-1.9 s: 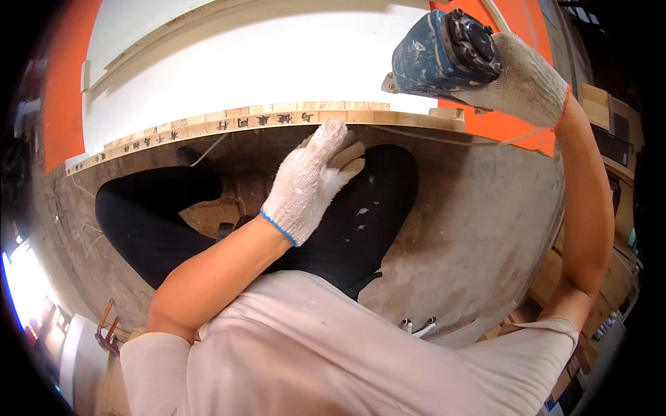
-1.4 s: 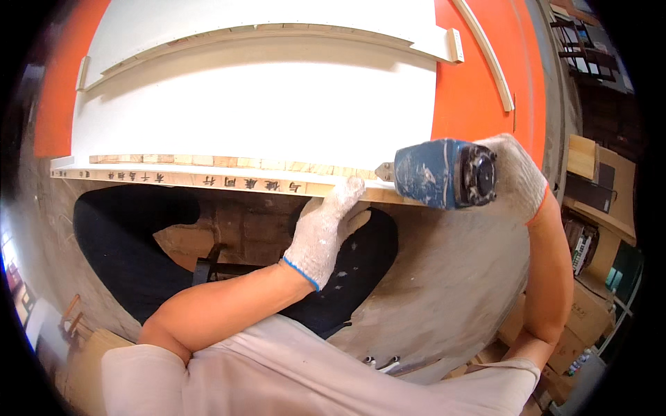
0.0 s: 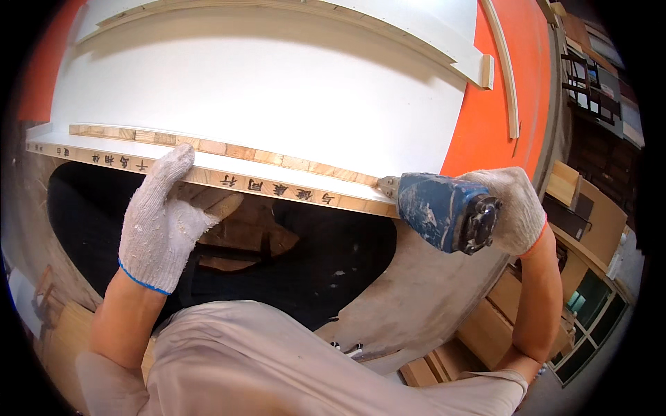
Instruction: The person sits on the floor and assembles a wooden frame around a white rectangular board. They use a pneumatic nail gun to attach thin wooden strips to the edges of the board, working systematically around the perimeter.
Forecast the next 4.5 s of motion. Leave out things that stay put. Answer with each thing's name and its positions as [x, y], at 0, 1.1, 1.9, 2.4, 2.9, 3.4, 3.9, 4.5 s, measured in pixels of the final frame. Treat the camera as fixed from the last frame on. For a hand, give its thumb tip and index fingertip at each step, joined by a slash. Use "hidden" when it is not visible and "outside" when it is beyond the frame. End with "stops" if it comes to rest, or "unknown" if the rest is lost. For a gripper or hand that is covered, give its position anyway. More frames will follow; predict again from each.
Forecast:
blue pneumatic nail gun: [442, 211] [422, 190] [394, 180] [348, 169] [330, 152] [311, 146] [287, 134] [233, 105]
wooden side panel with printed characters: [229, 177] [174, 165] [140, 159] [124, 157] [122, 155] [116, 155] [90, 153] [82, 153]
left hand: [179, 150]/[195, 141] [199, 163]/[220, 150] [112, 139]/[136, 132] [114, 138]/[140, 136] [114, 141]/[144, 137] [60, 133]/[80, 122] stops
right hand: [465, 220]/[456, 192] [428, 213]/[420, 177] [364, 204]/[346, 152] [285, 183]/[264, 135] [224, 172]/[218, 131] [178, 174]/[176, 131] [130, 165]/[137, 134] [82, 150]/[95, 126]

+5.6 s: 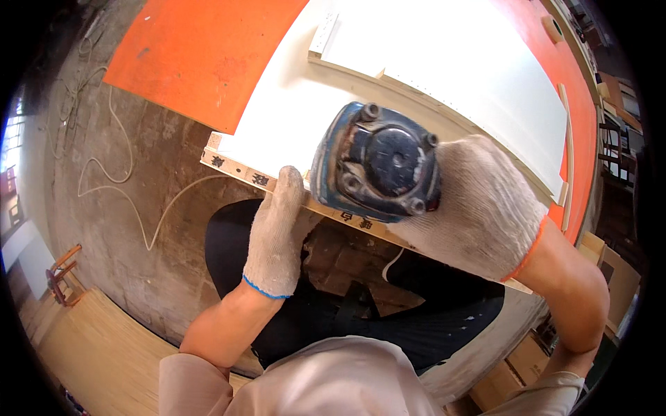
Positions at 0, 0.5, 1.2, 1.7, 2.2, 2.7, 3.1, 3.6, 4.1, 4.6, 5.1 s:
blue pneumatic nail gun: [377, 163] [608, 246] [559, 242] [544, 254] stops
white rectangular board: [416, 83] [416, 83] [416, 83] [435, 71] [432, 65] [420, 83] [404, 73] [403, 83] [403, 50] [357, 44] [362, 28]
wooden side panel with printed characters: [364, 224] [485, 265] [498, 262] [453, 237] [405, 190] [373, 258] [352, 214] [383, 214] [348, 7] outside outside
side panel with plain plywood edge: [458, 104] [458, 104] [458, 104] [458, 104] [458, 104] [429, 81] [417, 69] [461, 54] [486, 84] [449, 125] [493, 108]
left hand: [282, 168]/[313, 162] [253, 129]/[284, 131] [315, 158]/[336, 160] [452, 219]/[433, 194] [398, 145]/[382, 136] [400, 290]/[362, 246] [387, 270]/[356, 249] [383, 265]/[347, 236] [257, 122]/[245, 84] [370, 212]/[335, 160] [330, 203]/[331, 162]
right hand: [394, 214]/[405, 198] [599, 264]/[596, 265] [548, 255]/[559, 246] [536, 267]/[541, 250] [460, 273]/[483, 248] [479, 195]/[506, 172] [476, 183]/[488, 167] [505, 157]/[524, 143] [476, 176]/[497, 181] [479, 202]/[478, 185] [537, 116]/[536, 112]

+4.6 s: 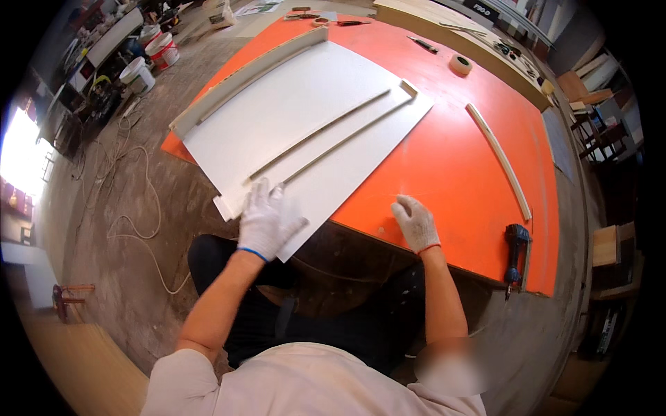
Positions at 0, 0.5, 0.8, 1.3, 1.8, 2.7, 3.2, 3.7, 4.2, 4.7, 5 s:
white rectangular board: [302, 130] [307, 118] [302, 110] [294, 127] [356, 155] [367, 171] [369, 160] stops
wooden side panel with printed characters: [245, 73] [276, 56] [278, 48] [273, 51] [370, 77] [391, 104] [394, 110] stops
side panel with plain plywood edge: [321, 144] [325, 120] [325, 120] [325, 120] [325, 120] [344, 184] [343, 199] [331, 216] [336, 210] stops
left hand: [302, 220]/[275, 185] [284, 226]/[280, 195] [230, 199]/[223, 174] [195, 189]/[195, 190] [233, 162]/[232, 161] [320, 225]/[318, 201] [314, 185]/[314, 166] [320, 215]/[321, 191] [324, 214]/[333, 184] [334, 210]/[332, 178] [330, 215]/[336, 183]
right hand: [395, 205]/[399, 199] [447, 132]/[451, 133] [423, 124]/[430, 117] [417, 149]/[424, 150] [450, 258]/[461, 259] [396, 276]/[398, 243] [443, 238]/[438, 230] [443, 252]/[440, 243] [445, 240]/[441, 235] [446, 233]/[440, 228] [446, 239]/[443, 232]

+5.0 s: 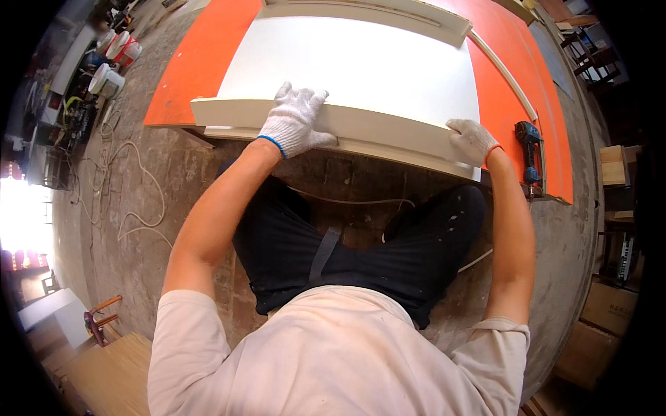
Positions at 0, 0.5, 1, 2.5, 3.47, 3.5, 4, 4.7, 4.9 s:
side panel with plain plywood edge: [335, 124] [327, 140] [350, 140] [342, 145] [348, 137] [348, 136] [348, 140] [332, 132] [332, 132]
left hand: [326, 130]/[324, 96] [311, 142]/[314, 126] [218, 98]/[201, 88] [199, 135]/[197, 128] [204, 125]/[202, 120] [209, 124]/[205, 119] [196, 133]/[202, 124] [192, 125]/[191, 121] [193, 126]/[192, 122]
right hand: [453, 135]/[449, 130] [450, 165]/[451, 155] [491, 147]/[502, 141] [475, 181]/[483, 178] [481, 172]/[487, 168] [482, 171]/[488, 169] [480, 171]/[486, 170] [464, 165]/[472, 164] [465, 167]/[473, 165]

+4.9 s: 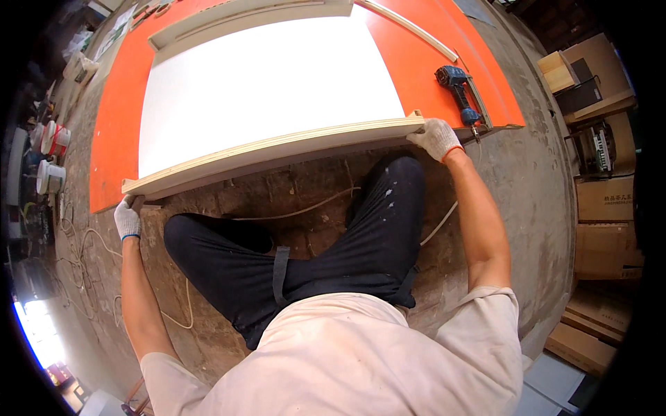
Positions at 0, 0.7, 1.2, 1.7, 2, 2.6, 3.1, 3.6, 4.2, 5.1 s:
blue pneumatic nail gun: [457, 89] [457, 89] [457, 89] [457, 89] [457, 89] [457, 89] [457, 89] [458, 83] [456, 72] [387, 102]
side panel with plain plywood edge: [271, 149] [273, 149] [277, 147] [288, 143] [289, 144] [292, 141] [290, 143] [299, 144] [302, 149] [293, 146]
left hand: [139, 197]/[137, 192] [142, 195]/[139, 189] [135, 188]/[120, 177] [356, 140]/[359, 105] [350, 141]/[352, 115] [350, 144]/[342, 127] [349, 143]/[343, 127] [351, 141]/[346, 131] stops
right hand: [409, 136]/[417, 131] [411, 137]/[419, 133] [435, 138]/[432, 139] [409, 111]/[406, 128] [410, 112]/[406, 131] [408, 118]/[411, 140] [411, 116]/[409, 141] [456, 102]/[469, 92] [457, 83]/[462, 86] [409, 113]/[395, 104]

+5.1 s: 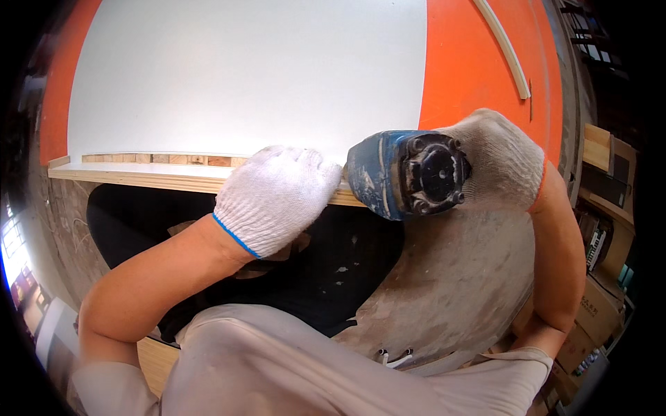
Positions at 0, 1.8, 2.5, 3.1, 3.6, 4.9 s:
blue pneumatic nail gun: [406, 174] [270, 57] [189, 97] [128, 186] [155, 165] [157, 173]
side panel with plain plywood edge: [224, 179] [206, 177] [232, 190] [230, 192] [214, 191] [193, 212]
left hand: [316, 189]/[318, 178] [100, 190]/[91, 170] [89, 202]/[94, 184] [102, 203]/[94, 185] [94, 200]/[92, 184] [72, 208]/[100, 176]
right hand: [433, 193]/[421, 159] [266, 139]/[290, 98] [212, 171]/[238, 154] [154, 232]/[164, 217] [175, 212]/[198, 202] [182, 208]/[203, 197]

